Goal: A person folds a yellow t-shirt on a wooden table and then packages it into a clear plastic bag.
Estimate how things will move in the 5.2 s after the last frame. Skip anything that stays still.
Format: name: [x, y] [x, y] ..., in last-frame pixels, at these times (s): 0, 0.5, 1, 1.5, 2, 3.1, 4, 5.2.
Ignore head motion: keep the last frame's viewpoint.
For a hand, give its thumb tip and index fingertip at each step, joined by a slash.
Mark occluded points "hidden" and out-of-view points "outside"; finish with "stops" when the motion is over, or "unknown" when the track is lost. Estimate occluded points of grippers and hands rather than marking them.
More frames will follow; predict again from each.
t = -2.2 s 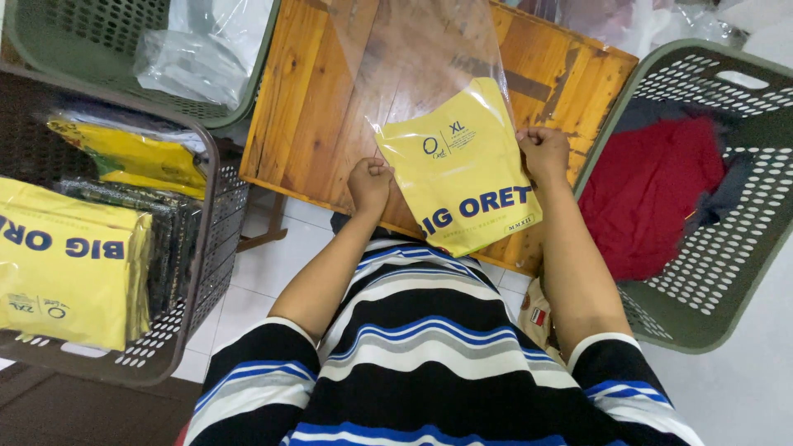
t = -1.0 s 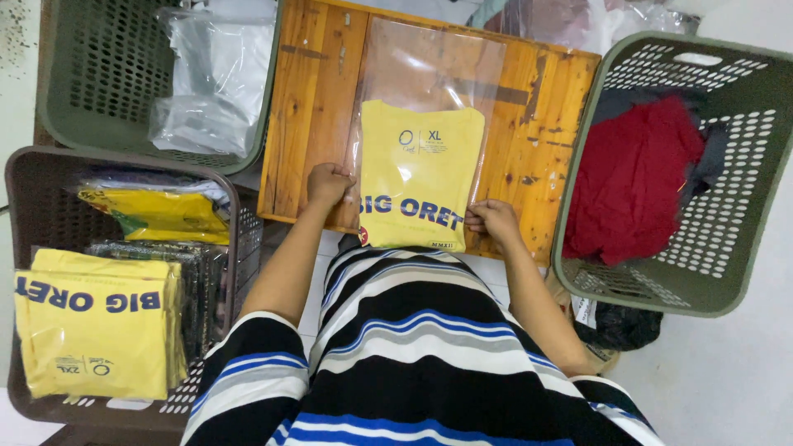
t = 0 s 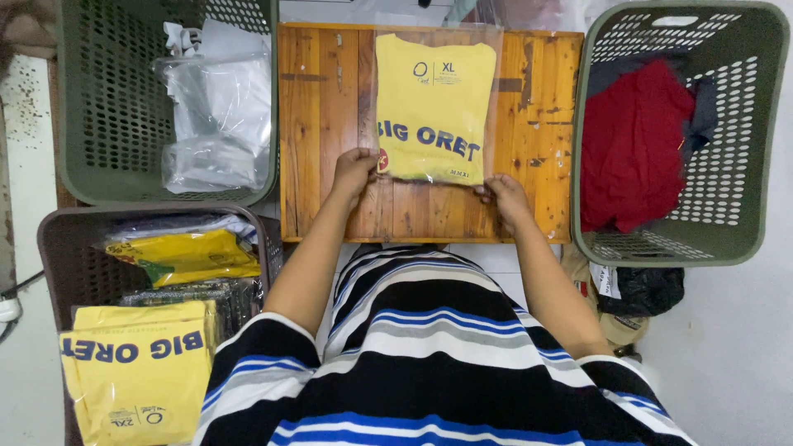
yellow XL t-shirt in clear plastic bag: [432, 109] [438, 105] [430, 126] [430, 125] [440, 119] [431, 138] [428, 144] [427, 146]
left hand: [380, 165]/[379, 161] [371, 167]/[370, 163] [421, 238]/[431, 208] [423, 229]/[428, 209] [446, 205]/[446, 199] [403, 199]/[395, 166] [414, 183]/[397, 144] [429, 150]/[413, 109]
right hand: [489, 186]/[488, 188] [490, 174]/[488, 177] [501, 204]/[497, 205] [479, 227]/[475, 200] [437, 210]/[435, 193] [443, 226]/[453, 191] [438, 170]/[457, 133] [430, 137]/[436, 104]

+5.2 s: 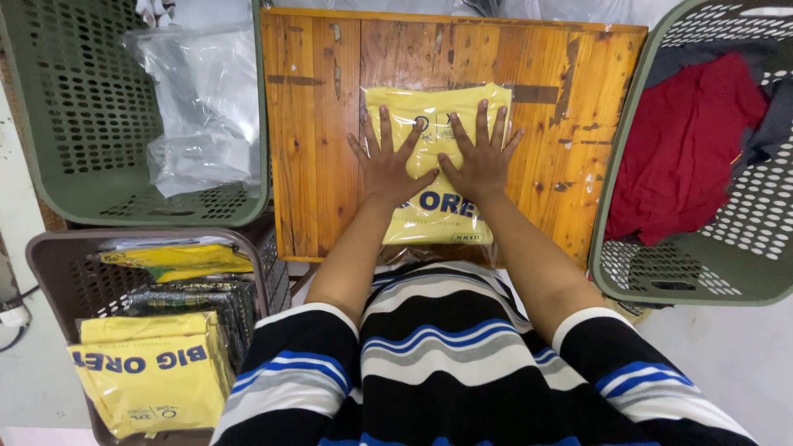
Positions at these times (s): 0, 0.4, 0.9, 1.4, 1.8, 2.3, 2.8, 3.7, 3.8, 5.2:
yellow XL t-shirt in clear plastic bag: [436, 167] [438, 163] [436, 170] [434, 176] [438, 186] [463, 165] [461, 162] [455, 139] [455, 138] [456, 145]
left hand: [438, 173]/[422, 122] [431, 142]/[429, 102] [401, 156]/[392, 121] [405, 219]/[380, 185] [392, 204]/[390, 200] [526, 249]/[517, 226] [415, 248]/[415, 211] [418, 263]/[434, 238] stops
right hand: [440, 155]/[450, 114] [449, 132]/[452, 95] [446, 163]/[446, 127] [438, 231]/[437, 200] [448, 243]/[458, 207] [532, 196]/[488, 171] [511, 236]/[535, 208] [460, 240]/[452, 229] [442, 255]/[438, 243] [437, 272]/[437, 258]

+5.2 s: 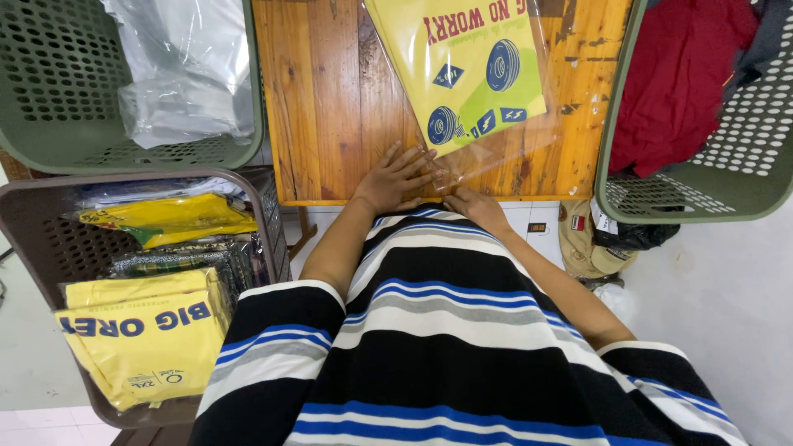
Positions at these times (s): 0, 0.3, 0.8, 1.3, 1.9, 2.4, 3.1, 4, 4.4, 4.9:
yellow XL t-shirt in clear plastic bag: [461, 67] [460, 68] [460, 70] [458, 69] [457, 67] [458, 70] [459, 70] [468, 66] [459, 87] [451, 82]
thin clear adhesive backing strip: hidden hidden hidden hidden hidden hidden [497, 159] [635, 177] hidden hidden
left hand: [422, 198]/[442, 174] [421, 200]/[443, 174] [421, 200]/[442, 175] [420, 201]/[441, 175] [420, 200]/[440, 174] [421, 199]/[442, 174] [420, 200]/[442, 175] [422, 207]/[434, 173] [370, 187]/[361, 155] [361, 157]/[361, 152]
right hand: [446, 208]/[445, 194] [437, 194]/[435, 190] [442, 195]/[442, 191] [438, 192]/[435, 188] [440, 197]/[439, 188] [438, 194]/[437, 187] [440, 192]/[440, 187] [692, 212]/[711, 206] [636, 184]/[639, 169] [499, 172]/[496, 172]

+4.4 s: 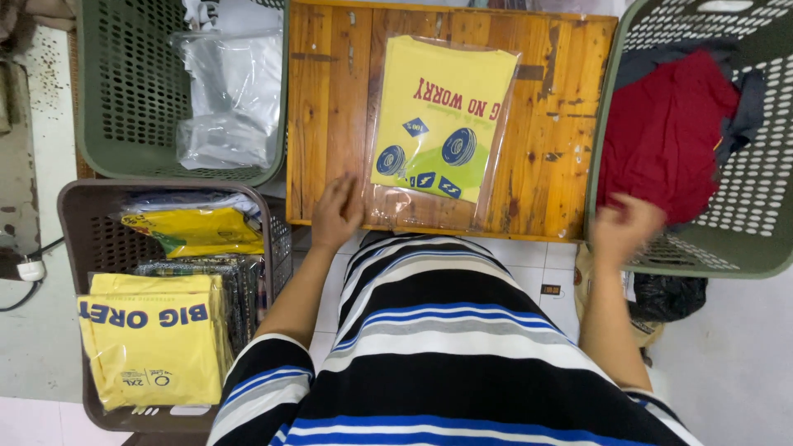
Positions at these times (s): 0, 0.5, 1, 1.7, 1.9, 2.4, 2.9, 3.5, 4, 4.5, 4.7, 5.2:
yellow XL t-shirt in clear plastic bag: [441, 124] [438, 122] [438, 120] [439, 121] [439, 120] [437, 118] [441, 116] stops
left hand: [361, 205]/[355, 175] [361, 185]/[363, 181] [368, 184]/[364, 183] [370, 199]/[371, 182] [371, 192]/[371, 183] [368, 188]/[368, 183] [368, 180]/[369, 177] [368, 177]/[367, 174] [373, 170]/[370, 166] [369, 170]/[367, 167] [369, 172]/[365, 169] [418, 174]/[421, 149]
right hand: [610, 217]/[610, 202] [483, 204]/[481, 204] [491, 201]/[489, 201] [494, 214]/[492, 197] [491, 211]/[492, 202] [481, 210]/[479, 198] [487, 196]/[490, 194] [487, 192]/[489, 192] [491, 183]/[492, 181] [486, 178]/[488, 181] [486, 176]/[493, 184] [443, 179]/[447, 148]

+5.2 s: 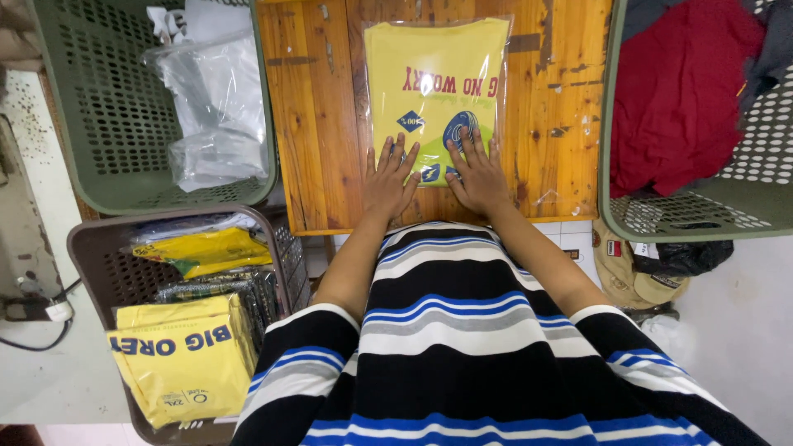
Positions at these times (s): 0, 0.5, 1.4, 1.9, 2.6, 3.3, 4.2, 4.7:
yellow XL t-shirt in clear plastic bag: [436, 105] [433, 109] [409, 148] [444, 167] [448, 160] [449, 158] stops
left hand: [418, 174]/[419, 146] [408, 171]/[405, 142] [397, 165]/[405, 156] [433, 196]/[421, 158] [437, 189]/[422, 148] [448, 165]/[442, 120] [443, 188]/[439, 154] [399, 175]/[380, 150]
right hand: [446, 175]/[446, 142] [441, 181]/[444, 146] [475, 166]/[478, 146] [467, 176]/[481, 139] [464, 169]/[473, 131] [455, 151]/[459, 112] [464, 182]/[466, 149] [498, 167]/[516, 133]

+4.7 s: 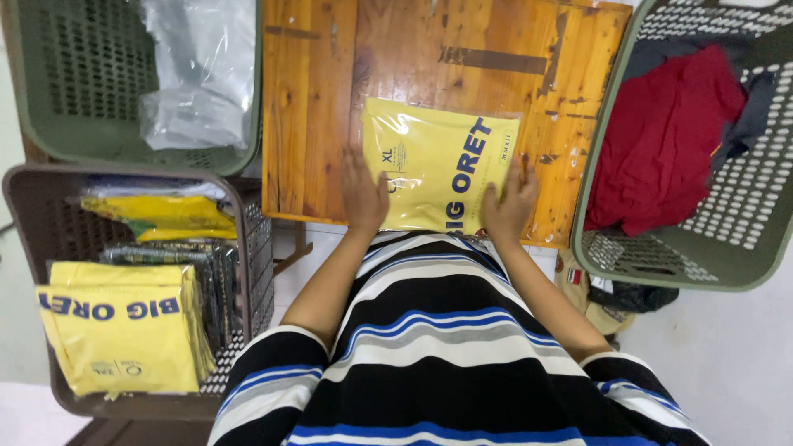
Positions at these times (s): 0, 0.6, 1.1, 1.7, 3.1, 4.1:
yellow XL t-shirt in clear plastic bag: [439, 168] [418, 172] [213, 227] [65, 334] [71, 376] [82, 361]
left hand: [386, 180]/[372, 152] [359, 179]/[355, 175] [210, 279]/[194, 268] [166, 360]/[177, 329] [80, 396]/[51, 408] [96, 379]/[80, 380]
right hand: [485, 191]/[508, 162] [472, 170]/[483, 149] [242, 203]/[233, 176] outside [57, 364]/[16, 346] [74, 354]/[40, 342]

